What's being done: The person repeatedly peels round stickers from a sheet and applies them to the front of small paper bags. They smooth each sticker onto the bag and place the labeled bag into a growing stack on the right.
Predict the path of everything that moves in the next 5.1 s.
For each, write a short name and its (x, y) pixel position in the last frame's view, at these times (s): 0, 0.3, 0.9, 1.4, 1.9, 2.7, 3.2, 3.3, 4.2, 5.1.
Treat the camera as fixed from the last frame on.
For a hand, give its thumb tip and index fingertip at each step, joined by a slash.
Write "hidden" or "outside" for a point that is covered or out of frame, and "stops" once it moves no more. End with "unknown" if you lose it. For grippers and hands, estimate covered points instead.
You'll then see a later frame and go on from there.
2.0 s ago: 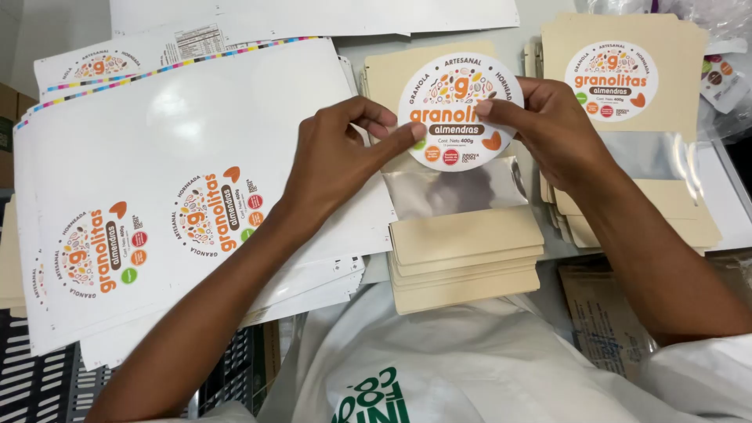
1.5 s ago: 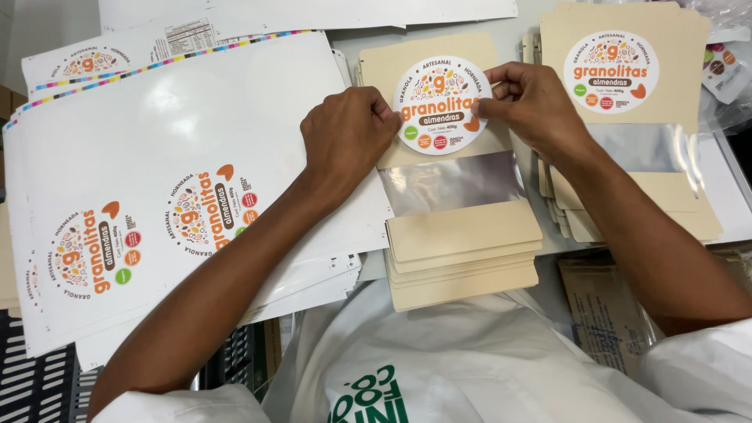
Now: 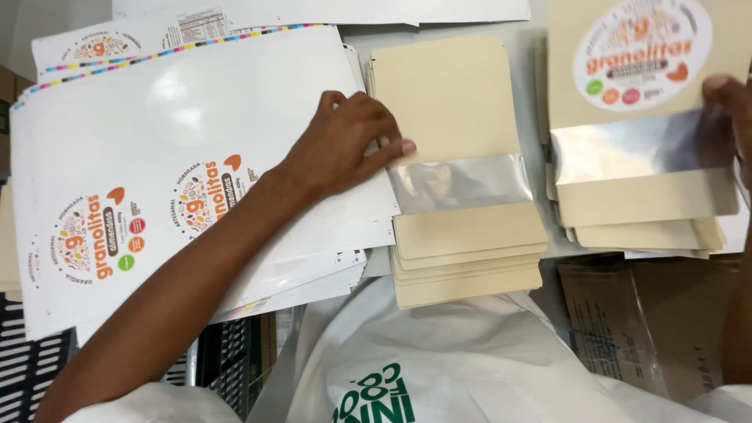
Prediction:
round granolitas sticker: (642, 53) (644, 91) stops
round granolitas sticker: (216, 200) (230, 191) (271, 138) (271, 122) (261, 117) (80, 97) (392, 93) (413, 93) (447, 109) (461, 99)
round granolitas sticker: (98, 239) (119, 245) (178, 214) (175, 187) (171, 185) (187, 217) (197, 220) stops
tan paper bag with window: (644, 100) (646, 129) stops
tan paper bag with window: (454, 145) (454, 145) (454, 145) (454, 145) (454, 145) (454, 145) (454, 145) (454, 145) (454, 145) (468, 134)
white glossy sticker sheet: (194, 170) (220, 167) (252, 108) (251, 98) (245, 98) (230, 115) (209, 119) stops
left hand: (412, 146)/(390, 152) (428, 131)/(393, 124) (325, 144)/(303, 128) (271, 141)/(275, 127) (286, 146)/(273, 122) outside (353, 154)/(349, 104) (386, 156)/(365, 81) (405, 115)/(395, 119) (424, 25)/(415, 15)
right hand: (703, 83)/(687, 81) (530, 133)/(528, 114) (342, 135)/(344, 161) (317, 136)/(299, 143) (326, 132)/(307, 131) (332, 98)/(346, 106) (430, 93)/(437, 103) (454, 91)/(462, 104) (475, 110)/(491, 110) (524, 140)/(548, 104)

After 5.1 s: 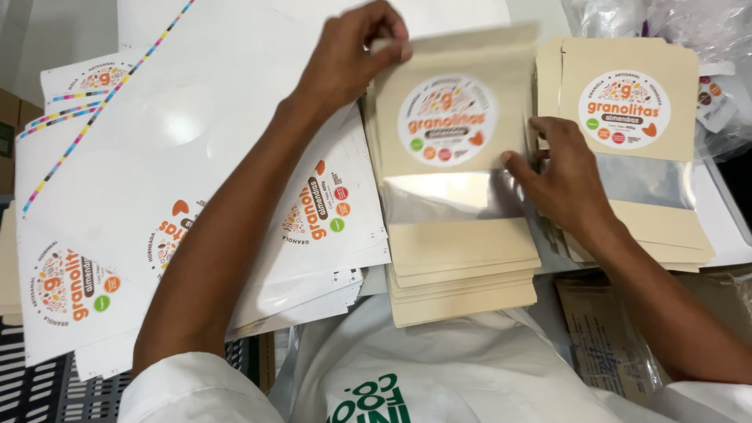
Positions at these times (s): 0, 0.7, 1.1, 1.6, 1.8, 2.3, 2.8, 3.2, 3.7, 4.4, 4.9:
round granolitas sticker: (447, 120) (586, 113) (586, 113) (586, 113) (586, 113) (586, 113) (586, 113) (586, 113) (586, 113) (586, 113) hidden
round granolitas sticker: (188, 239) (203, 232) (297, 200) (304, 116) (290, 80) (232, 8) (426, 93) (435, 122) (430, 132) (465, 91) (595, 111)
tan paper bag with window: (454, 153) (598, 147) (598, 147) (598, 147) (598, 147) (598, 147) (598, 147) (598, 147) (598, 147) (598, 147) hidden
tan paper bag with window: hidden (442, 163) (442, 163) (442, 163) (442, 163) (442, 163) (442, 163) (442, 163) (442, 163) (468, 134) (603, 145)
white glossy sticker sheet: (206, 147) (219, 140) (302, 108) (362, 55) (362, 40) (358, 25) (358, 25) (358, 25) (358, 25) hidden hidden
left hand: (409, 53)/(401, 44) (341, 87)/(342, 73) (420, 81)/(400, 71) (347, 130)/(341, 149) (293, 89)/(303, 107) (208, 34)/(201, 19) (391, 97)/(369, 122) (403, 127)/(383, 139) (392, 99)/(376, 77) (385, 27)/(358, 37) (367, 150)/(355, 165)
right hand: (509, 157)/(531, 123) (498, 146)/(491, 133) (362, 163)/(381, 198) (377, 124)/(369, 133) (375, 107)/(377, 114) outside/(336, 79) (449, 92)/(448, 97) (452, 123)/(474, 137) (440, 137)/(442, 97) (531, 137)/(530, 132) (552, 131)/(552, 115)

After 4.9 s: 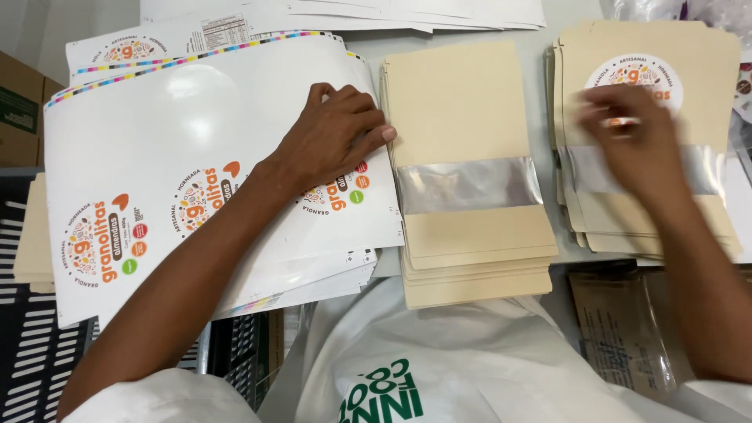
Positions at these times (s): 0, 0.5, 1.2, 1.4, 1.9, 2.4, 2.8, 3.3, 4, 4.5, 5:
round granolitas sticker: (329, 182) (330, 179) (336, 156) (338, 158) (231, 73) (468, 104) (469, 96) (455, 112) (475, 84) (635, 85) (635, 85)
round granolitas sticker: (213, 206) (215, 204) (234, 198) (235, 199) (236, 188) (239, 191) (239, 191) (239, 191) (239, 191) (232, 188) (317, 141)
round granolitas sticker: (105, 240) (107, 241) (124, 237) (124, 237) (136, 230) (129, 230) (129, 230) (129, 230) (129, 230) (126, 231) (213, 205)
tan paper bag with window: (463, 148) (463, 148) (463, 148) (463, 148) (463, 148) (463, 148) (463, 148) (463, 148) (478, 125) (642, 122) (642, 122)
white glossy sticker sheet: (214, 170) (215, 170) (221, 163) (223, 163) (226, 144) (223, 156) (223, 156) (223, 156) (223, 156) (222, 156) (288, 107)
left hand: (390, 130)/(375, 146) (396, 115)/(375, 123) (370, 164)/(365, 162) (367, 166)/(363, 168) (157, 26)/(178, 58) (411, 140)/(382, 39) (429, 102)/(405, 112) (421, 106)/(395, 81) (412, 5)/(397, 6) (426, 125)/(392, 125) unknown
right hand: (583, 116)/(584, 99) (380, 188)/(386, 185) (378, 153)/(374, 157) (378, 150)/(377, 157) (396, 166)/(415, 180) (495, 86)/(505, 107) (495, 96)/(519, 110) (479, 110)/(518, 106) (529, 136)/(554, 123) (654, 105)/(673, 82) (367, 134)/(369, 150)

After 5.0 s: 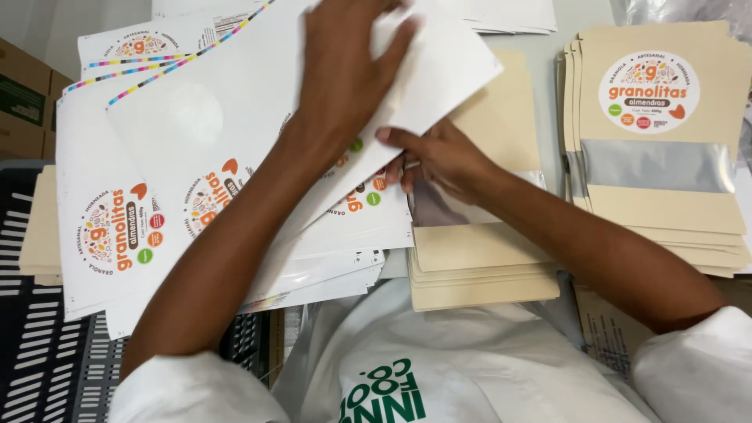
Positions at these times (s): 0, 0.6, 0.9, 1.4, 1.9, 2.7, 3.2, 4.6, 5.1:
round granolitas sticker: (327, 141) (313, 120) (174, 77) (433, 84) (478, 102) (645, 113) stops
round granolitas sticker: (221, 202) (223, 194) (218, 187) (219, 190) (219, 190) (219, 190) (219, 190) (249, 173) (365, 95)
tan paper bag with window: (475, 159) (475, 159) (475, 159) (475, 159) (475, 159) (475, 159) (471, 168) (650, 151) (650, 151)
white glossy sticker sheet: (300, 106) (289, 100) (276, 92) (247, 102) (247, 102) (247, 102) (247, 102) (282, 87) (411, 41)
right hand: (377, 135)/(378, 150) (348, 115)/(343, 120) (356, 97)/(364, 104) (461, 66)/(466, 76) (509, 88)/(516, 100) (440, 179)/(423, 142) (514, 206)/(521, 155) (513, 137)/(506, 127) (432, 102)/(421, 122)

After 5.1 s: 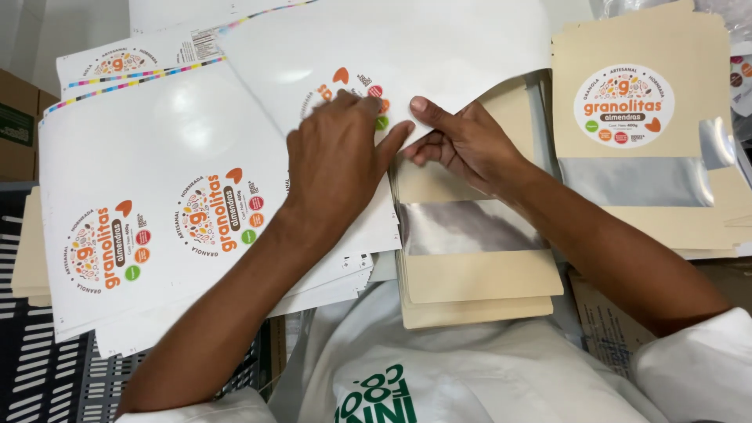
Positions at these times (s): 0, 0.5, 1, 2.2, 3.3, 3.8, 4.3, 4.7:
round granolitas sticker: (343, 108) (333, 64) (294, 3) (460, 153) (649, 69) (643, 105) stops
round granolitas sticker: (333, 187) (333, 187) (333, 187) (333, 187) (333, 187) (321, 183) (328, 177) (299, 164)
tan paper bag with window: (472, 188) (472, 188) (472, 188) (472, 188) (650, 124) (649, 145) stops
white glossy sticker sheet: (388, 53) (410, 35) (400, 19) (400, 19) hidden hidden hidden hidden
left hand: (410, 117)/(377, 118) (326, 72)/(332, 82) (264, 37)/(241, 0) (421, 147)/(403, 126) (399, 159)/(379, 170) (412, 167)/(387, 175) (367, 192)/(361, 188) (267, 139)/(276, 147)
right hand: (415, 110)/(406, 129) (409, 88)/(407, 93) outside/(358, 58) (480, 154)/(513, 143) (710, 118)/(693, 151) (434, 182)/(427, 180) (372, 185)/(367, 181) (381, 199)/(386, 203)

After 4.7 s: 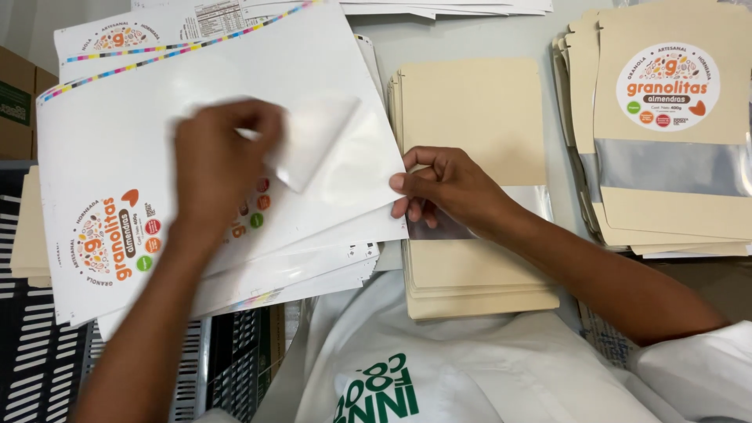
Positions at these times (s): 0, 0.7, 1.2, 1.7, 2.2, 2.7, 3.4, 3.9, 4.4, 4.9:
round granolitas sticker: (308, 141) (474, 123) (471, 133) (466, 136) (470, 136) (666, 55) (659, 89) stops
round granolitas sticker: (233, 202) (234, 199) (234, 199) (234, 199) (234, 199) (229, 200) (311, 129) (293, 120) (87, 69) (443, 122)
tan paper bag with window: (476, 170) (476, 170) (476, 170) (476, 170) (479, 172) (668, 107) (665, 130) stops
white glossy sticker sheet: (217, 150) (224, 158) (224, 158) (224, 158) (224, 158) (220, 162) (269, 97) (259, 98) (230, 98) (221, 102)
left hand: (274, 115)/(283, 124) (433, 154)/(443, 126) (436, 159)/(442, 141) (426, 146)/(419, 139) (422, 91)/(421, 56) (431, 155)/(401, 159) (372, 57)/(353, 49) (297, 116)/(308, 117) (35, 69)/(41, 69) (407, 166)/(409, 113)
right hand: (391, 181)/(396, 185) (500, 115)/(514, 126) (504, 127)/(512, 134) (494, 127)/(519, 115) (480, 213)/(489, 166) (737, 97)/outside (374, 113)/(381, 130) (326, 111)/(317, 111) (342, 98)/(351, 119) (481, 95)/(492, 113)

